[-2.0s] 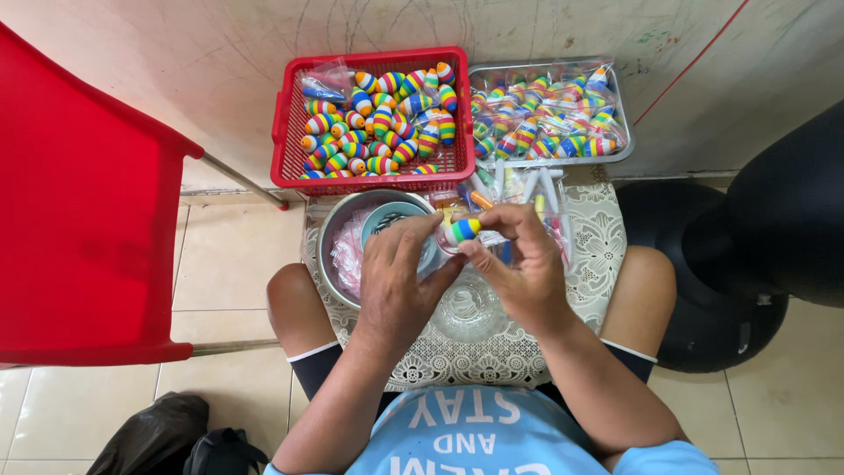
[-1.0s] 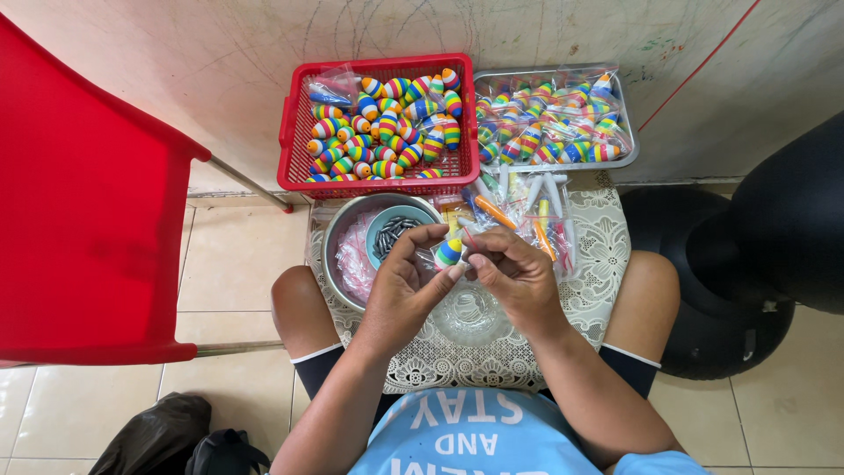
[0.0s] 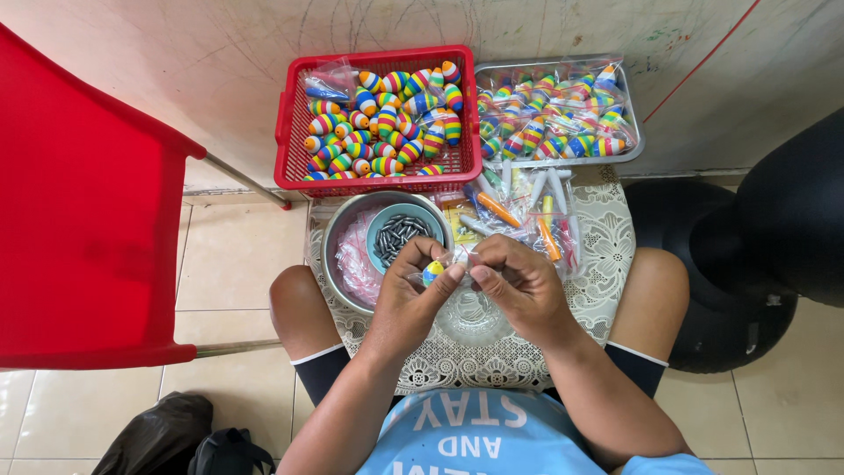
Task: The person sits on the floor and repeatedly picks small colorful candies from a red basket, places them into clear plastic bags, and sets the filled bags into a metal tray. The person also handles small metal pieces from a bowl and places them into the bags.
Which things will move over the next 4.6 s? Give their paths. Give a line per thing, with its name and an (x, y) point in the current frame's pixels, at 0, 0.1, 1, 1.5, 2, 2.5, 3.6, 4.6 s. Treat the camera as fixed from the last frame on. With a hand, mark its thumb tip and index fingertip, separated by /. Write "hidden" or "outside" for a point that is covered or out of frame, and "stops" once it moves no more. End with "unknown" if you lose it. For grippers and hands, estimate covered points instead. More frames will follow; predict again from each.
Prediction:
rainbow-striped egg-shaped piece with yellow tip: (433, 273) (432, 267) (432, 282) (432, 290) (435, 293) (453, 294) (556, 138) (533, 139)
small clear zip bag: (451, 265) (452, 259) (453, 267) (444, 276) (449, 277) (461, 288) (565, 135) (536, 129)
left hand: (460, 266)/(444, 257) (458, 262)/(447, 251) (448, 261)/(437, 241) (466, 269)/(462, 263) (468, 269)/(460, 270) (450, 277)/(442, 281) (432, 286)/(426, 263) (440, 295)/(435, 270)
right hand: (479, 268)/(473, 282) (476, 266)/(472, 281) (463, 270)/(459, 269) (469, 270)/(468, 267) (473, 273)/(467, 274) (481, 290)/(477, 276) (568, 133)/(564, 129) (541, 138)/(542, 135)

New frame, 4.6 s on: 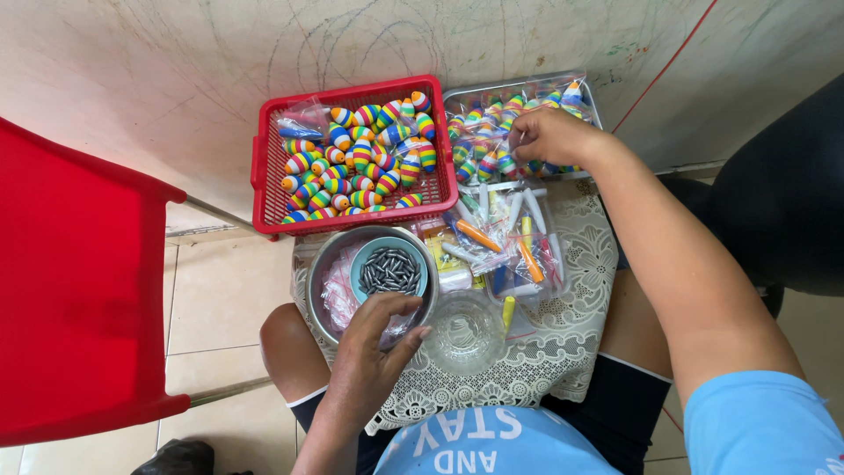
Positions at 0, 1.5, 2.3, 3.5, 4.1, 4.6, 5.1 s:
rainbow-striped egg-shaped piece with yellow tip: (506, 158) (438, 258) (489, 166) hidden hidden hidden hidden
small clear zip bag: (509, 149) (446, 267) (494, 156) hidden hidden hidden hidden
left hand: (426, 330)/(419, 304) (438, 263)/(447, 257) (433, 334)/(451, 328) (418, 334)/(434, 322) (305, 308)/(296, 294) (342, 273)/(334, 267) (335, 260)/(335, 262)
right hand: (514, 157)/(515, 154) (520, 237)/(503, 197) (513, 147)/(506, 159) (484, 168)/(510, 178) (539, 206)/(529, 202) (447, 337)/(440, 330) (395, 324)/(400, 320)

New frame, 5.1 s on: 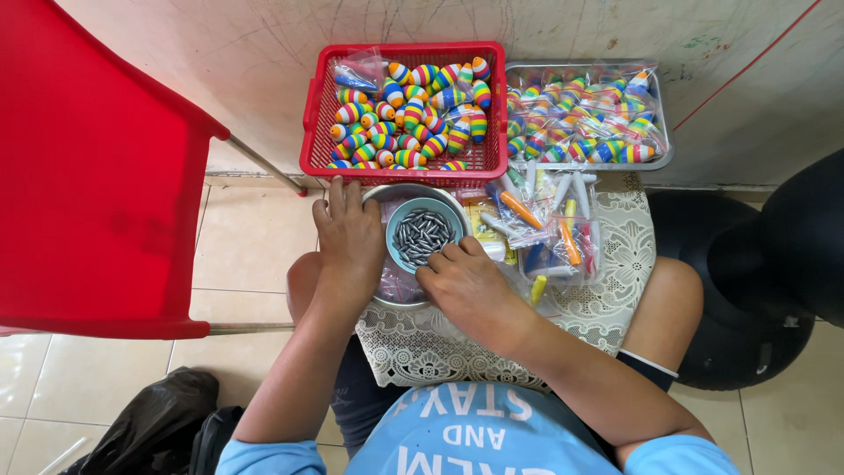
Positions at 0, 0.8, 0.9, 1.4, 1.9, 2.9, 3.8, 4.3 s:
small clear zip bag: hidden (380, 205) (415, 232) (453, 251) (464, 258) (452, 252) (478, 283) (476, 276)
left hand: (374, 212)/(372, 214) (343, 209)/(352, 215) (380, 225)/(382, 226) (461, 248)/(444, 221) (457, 234)/(456, 238) (430, 236)/(434, 234) (495, 305)/(496, 240) (489, 289)/(480, 230)
right hand: (424, 282)/(429, 280) (407, 269)/(424, 265) (423, 259)/(422, 229) (466, 233)/(442, 247) (487, 235)/(457, 255) (483, 236)/(477, 231) (449, 295)/(506, 295) (493, 284)/(511, 261)

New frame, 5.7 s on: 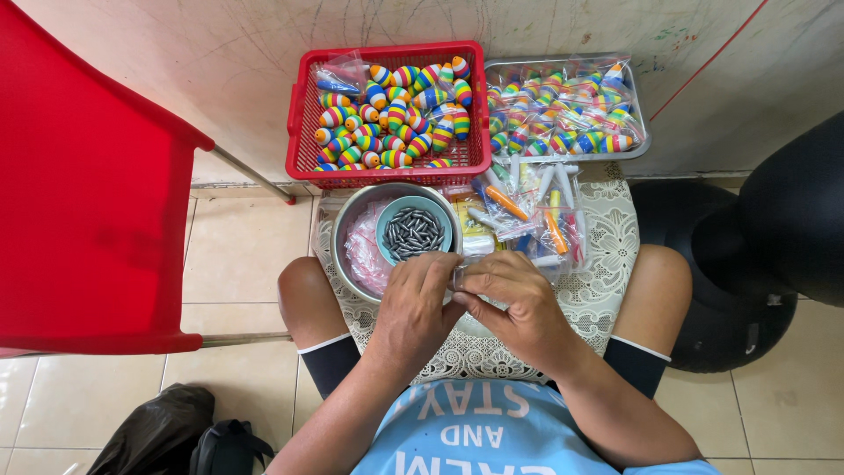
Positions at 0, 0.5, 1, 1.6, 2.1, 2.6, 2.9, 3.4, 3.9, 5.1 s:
small clear zip bag: (458, 278) (424, 269) (344, 253) (344, 254) (411, 243) (457, 243) (459, 246) (455, 254) (447, 247) (470, 261)
rainbow-striped egg-shaped piece with green tip: (419, 145) (419, 145) (416, 144) (410, 129) (474, 165) (489, 234) (484, 236) (460, 252) (436, 247) (470, 262)
left hand: (470, 286)/(460, 257) (444, 271)/(427, 248) (340, 250)/(359, 231) (356, 260)/(365, 238) (447, 244)/(413, 206) (495, 251)/(478, 210) (499, 250)/(482, 210) (490, 264)/(446, 196) (467, 256)/(453, 232) (477, 254)/(461, 250)
right hand: (456, 294)/(449, 293) (457, 265)/(440, 255) (425, 148)/(412, 140) (424, 136)/(409, 119) (488, 176)/(479, 136) (506, 244)/(501, 217) (506, 243)/(501, 222) (492, 248)/(488, 253) (478, 270)/(468, 264) (491, 258)/(488, 253)

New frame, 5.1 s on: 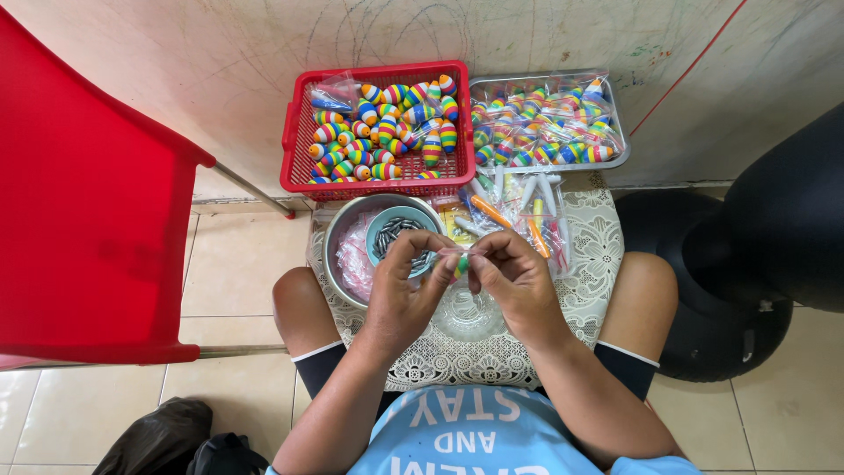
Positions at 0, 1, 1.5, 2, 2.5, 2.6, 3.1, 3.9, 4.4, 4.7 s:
small clear zip bag: (452, 264) (441, 272) (443, 271) (450, 272) (450, 279) (450, 279) (490, 214) (498, 159) (503, 153) hidden
rainbow-striped egg-shaped piece with green tip: (452, 265) (435, 278) (437, 277) (449, 275) (446, 281) (448, 283) (485, 214) (494, 166) (499, 161) hidden
left hand: (457, 256)/(443, 253) (462, 264)/(457, 265) (457, 264)/(453, 265) (437, 259)/(433, 262) (444, 269)/(442, 272) (447, 268)/(444, 271) (439, 265)/(431, 239) (428, 273)/(429, 257) (427, 273)/(428, 254) (431, 280)/(432, 259)
right hand: (474, 261)/(471, 257) (466, 270)/(464, 267) (468, 272)/(464, 271) (473, 271)/(471, 276) (464, 279)/(462, 284) (469, 277)/(467, 282) (502, 198)/(496, 204) (504, 150)/(511, 156) (512, 126)/(515, 135) (495, 154)/(501, 158)

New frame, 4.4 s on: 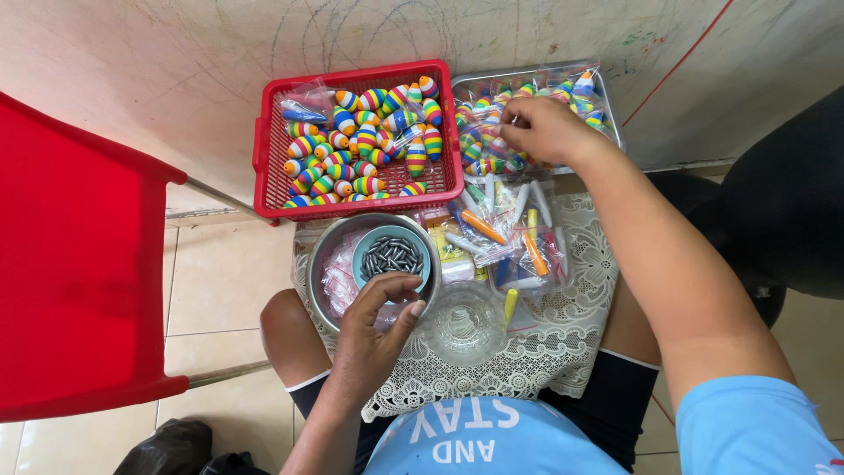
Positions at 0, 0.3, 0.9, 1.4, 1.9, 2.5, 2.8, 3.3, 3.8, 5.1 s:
left hand: (420, 305)/(420, 282) (425, 312)/(425, 287) (425, 315)/(425, 286) (422, 317)/(423, 288) (425, 317)/(426, 292) (424, 323)/(426, 299) (426, 321)/(427, 296) (423, 320)/(424, 296) (376, 294)/(375, 274) (365, 291)/(361, 285)
right hand: (500, 129)/(504, 138) (483, 157)/(490, 161) (502, 142)/(508, 96) (511, 127)/(522, 80) (525, 135)/(531, 98) (521, 127)/(534, 94) (519, 127)/(531, 91) (513, 129)/(517, 96) (484, 136)/(490, 90) (537, 321)/(519, 296)

